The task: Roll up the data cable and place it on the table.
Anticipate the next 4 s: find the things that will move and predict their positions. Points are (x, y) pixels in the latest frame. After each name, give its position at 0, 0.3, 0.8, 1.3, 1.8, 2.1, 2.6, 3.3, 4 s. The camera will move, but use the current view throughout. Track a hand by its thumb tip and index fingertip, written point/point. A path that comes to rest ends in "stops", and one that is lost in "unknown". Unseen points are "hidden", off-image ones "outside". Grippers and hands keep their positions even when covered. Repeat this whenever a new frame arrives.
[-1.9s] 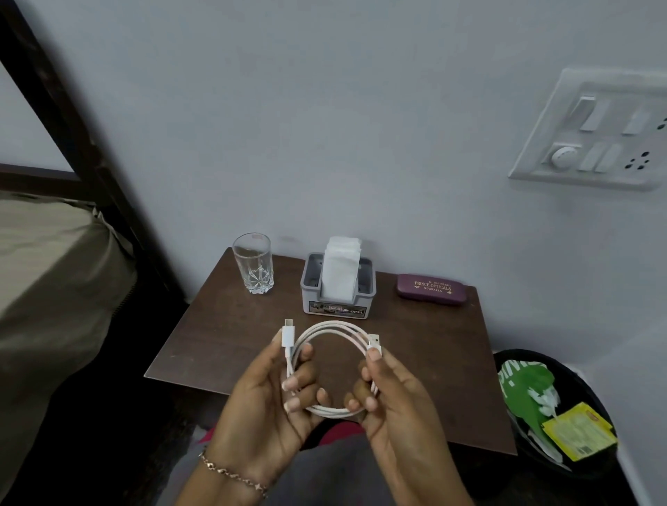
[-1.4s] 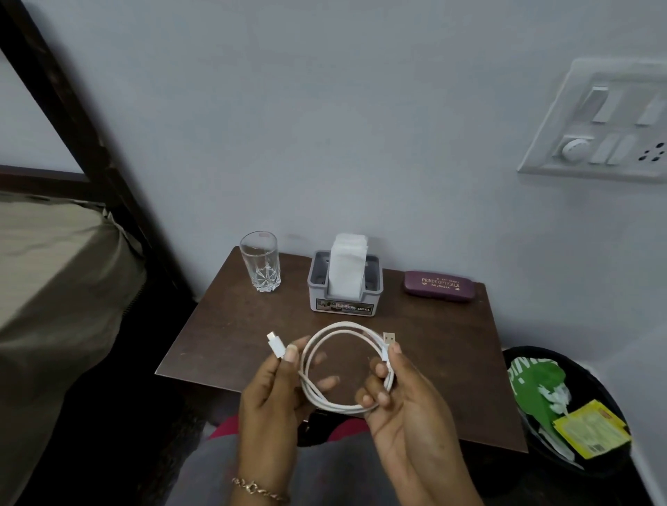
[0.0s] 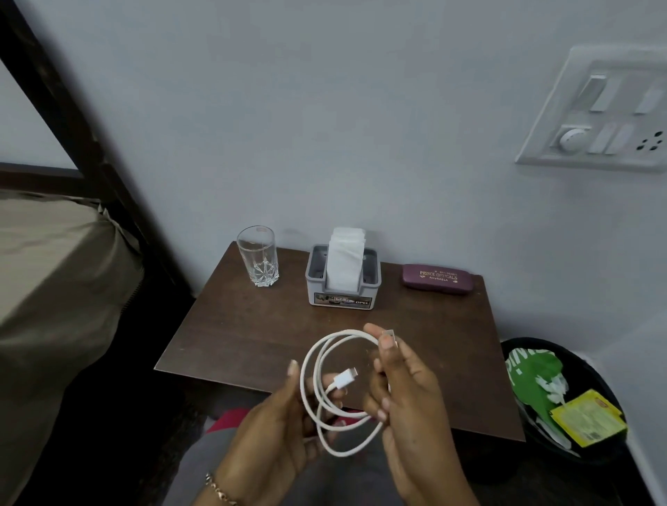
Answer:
white USB data cable: (343, 391) (338, 389) (345, 383) (325, 398) (351, 414) (341, 411) (331, 422) (329, 412) (334, 414)
left hand: (307, 365)/(348, 383) (332, 373)/(328, 346) (340, 365)/(331, 355) (251, 334)/(256, 347) (315, 361)/(343, 407) (304, 355)/(320, 393) (301, 359)/(294, 405) (288, 355)/(295, 398) (316, 350)/(310, 390)
right hand: (385, 337)/(364, 324) (366, 343)/(349, 333) (372, 339)/(355, 326) (357, 351)/(331, 353) (365, 345)/(346, 356) (360, 360)/(339, 361) (351, 379)/(340, 360) (365, 365)/(352, 357) (361, 373)/(358, 364)

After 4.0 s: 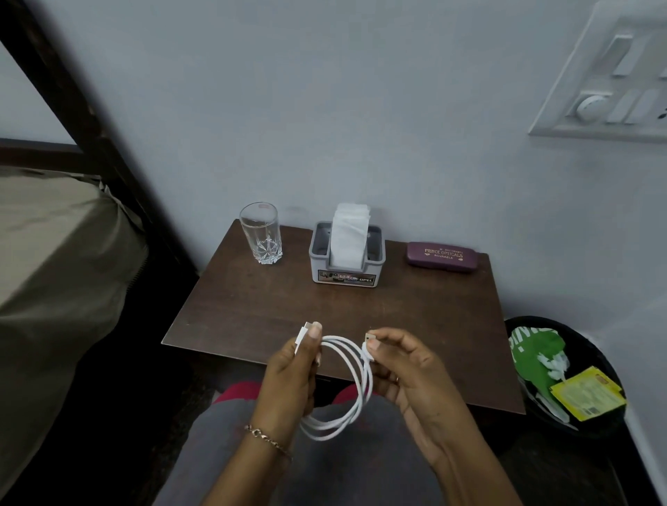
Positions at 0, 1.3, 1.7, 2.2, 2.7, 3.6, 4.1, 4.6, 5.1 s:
white USB data cable: (337, 384) (348, 362) (355, 369) (355, 373) (336, 339) (357, 368) (366, 347) (378, 336) (402, 331)
left hand: (319, 323)/(313, 361) (327, 321)/(340, 342) (340, 331)/(347, 337) (341, 328)/(338, 355) (300, 308)/(313, 321) (344, 328)/(344, 354) (332, 328)/(352, 333) (316, 322)/(323, 325) (321, 339)/(325, 345)
right hand: (364, 345)/(361, 337) (363, 360)/(358, 340) (358, 353)/(355, 331) (353, 343)/(361, 315) (412, 321)/(417, 314) (363, 347)/(373, 310) (392, 324)/(390, 304) (410, 320)/(404, 298) (442, 318)/(434, 295)

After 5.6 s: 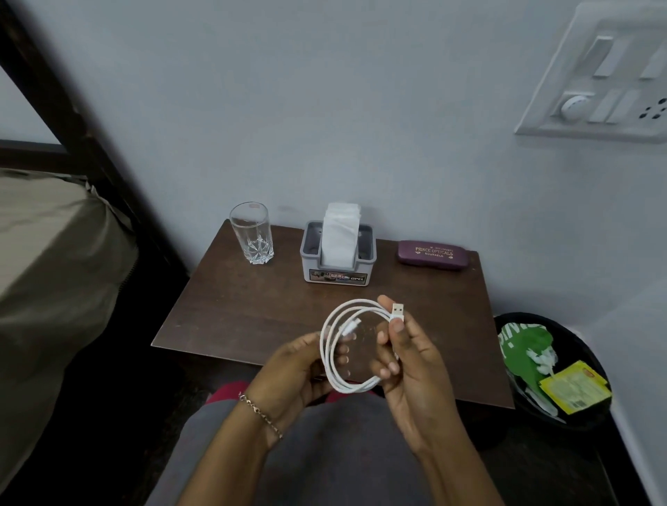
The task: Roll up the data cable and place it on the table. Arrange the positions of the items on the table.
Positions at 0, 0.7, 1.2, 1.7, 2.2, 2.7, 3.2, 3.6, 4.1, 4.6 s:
white USB data cable: (357, 345) (352, 343) (338, 335) (328, 318) (324, 319) (351, 325) stops
left hand: (335, 332)/(356, 340) (344, 345)/(342, 341) (314, 329)/(322, 324) (307, 309)/(312, 312) (307, 312)/(301, 309) (334, 316)/(333, 310) (325, 313)/(323, 310) (295, 253)/(286, 246) (307, 244)/(309, 238) (253, 239)/(222, 235)
right hand: (394, 317)/(378, 295) (378, 316)/(366, 295) (359, 322)/(359, 311) (350, 310)/(350, 303) (341, 314)/(345, 312) (369, 323)/(375, 318) (373, 321)/(384, 315) (384, 255)/(388, 253) (373, 252)/(370, 253) (279, 262)/(305, 233)

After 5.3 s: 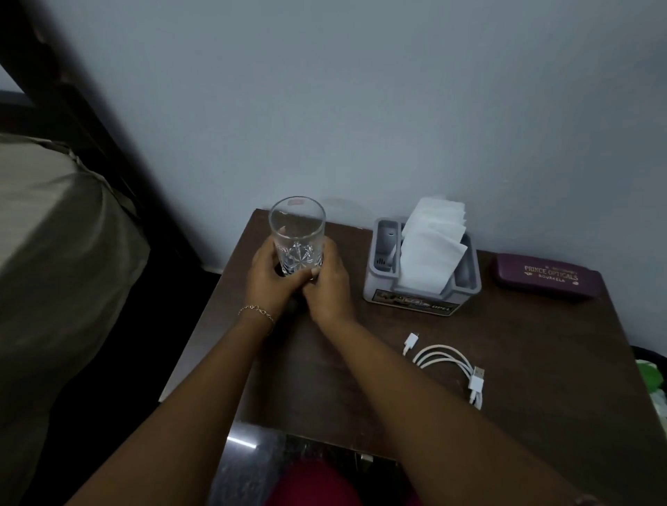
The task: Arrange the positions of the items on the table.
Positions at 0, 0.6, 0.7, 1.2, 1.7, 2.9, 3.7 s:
clear drinking glass: (298, 237) (281, 303) (282, 312) (284, 333) stops
grey tissue holder with white tissues: (422, 262) (422, 262) (422, 262) (422, 262) (422, 262) (328, 237) (319, 242)
left hand: (320, 271)/(300, 242) (304, 346)/(271, 312) (306, 357)/(272, 321) (321, 384)/(276, 336) (404, 351)/(381, 313) (325, 298)/(278, 269) (488, 294)/(487, 259)
right hand: (308, 281)/(316, 239) (288, 340)/(294, 288) (289, 349)/(291, 295) (300, 374)/(295, 317) (526, 332)/(519, 310) (376, 251)/(385, 243) (589, 288)/(612, 277)

